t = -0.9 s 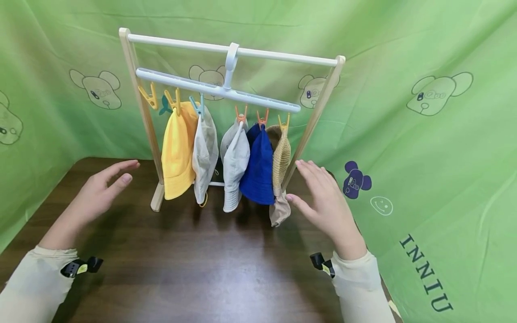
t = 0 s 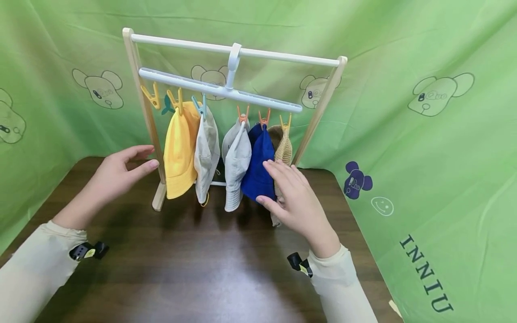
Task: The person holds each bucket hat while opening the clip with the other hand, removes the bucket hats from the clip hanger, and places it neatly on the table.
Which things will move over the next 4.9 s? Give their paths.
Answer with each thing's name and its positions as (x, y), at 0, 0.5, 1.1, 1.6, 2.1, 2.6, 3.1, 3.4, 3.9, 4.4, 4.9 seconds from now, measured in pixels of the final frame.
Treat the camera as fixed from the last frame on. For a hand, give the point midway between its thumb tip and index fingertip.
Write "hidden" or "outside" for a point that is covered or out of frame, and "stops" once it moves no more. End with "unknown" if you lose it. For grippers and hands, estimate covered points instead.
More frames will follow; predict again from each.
left hand: (170, 154) (178, 132) (186, 123) (190, 116) (190, 109) (196, 110) (197, 108) (196, 104) stops
right hand: (273, 181) (255, 185) (241, 188) (223, 192) (215, 192) (205, 192) (202, 191) (198, 192) (188, 187) (193, 176) (200, 170)

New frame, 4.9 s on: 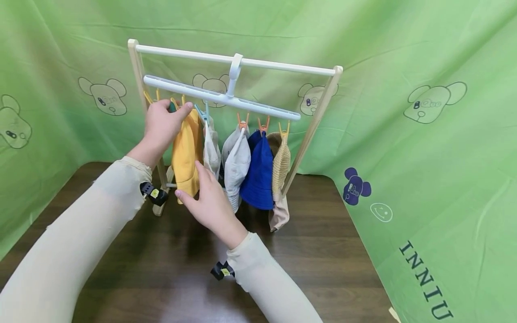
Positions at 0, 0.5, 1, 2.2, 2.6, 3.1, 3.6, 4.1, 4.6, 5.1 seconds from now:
right hand: (201, 174) (200, 173) (199, 175) (210, 172) (207, 175) (213, 176) (213, 179) stops

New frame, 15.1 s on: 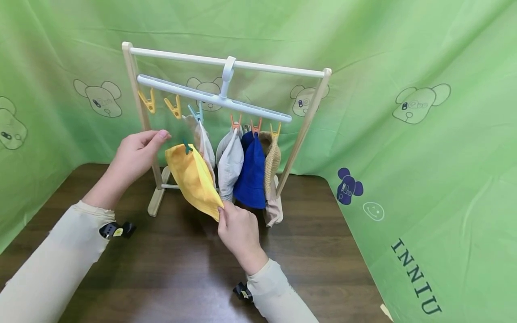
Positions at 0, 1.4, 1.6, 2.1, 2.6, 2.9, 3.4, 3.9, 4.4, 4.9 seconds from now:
yellow bucket hat: (193, 180) (192, 180) (191, 182) (189, 184) (185, 186) (186, 187) (188, 189) (188, 194) (180, 198) (170, 200)
left hand: (183, 135) (162, 176) (159, 178) (155, 179) (147, 178) (146, 178) (146, 179) (144, 180) stops
right hand: (234, 211) (234, 211) (232, 212) (230, 214) (226, 216) (226, 218) (225, 217) (224, 221) (217, 224) (203, 229)

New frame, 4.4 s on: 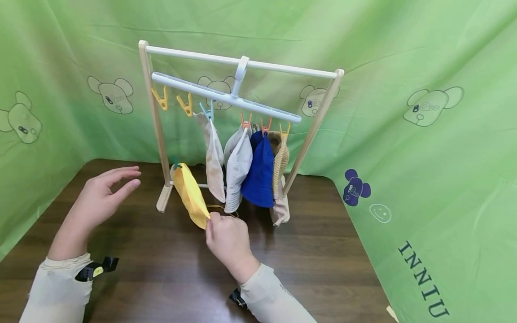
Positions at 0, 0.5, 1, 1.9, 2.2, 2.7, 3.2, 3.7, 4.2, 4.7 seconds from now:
yellow bucket hat: (190, 195) (180, 196) (168, 198) (150, 213) (149, 214) (146, 220) (144, 224) (142, 228) (142, 233) (142, 233)
left hand: (155, 178) (154, 178) (140, 176) (142, 177) (143, 178) (141, 177) (141, 178) (142, 179) stops
right hand: (226, 221) (212, 226) (196, 236) (169, 253) (162, 251) (154, 260) (152, 271) (153, 274) (160, 271) (167, 264)

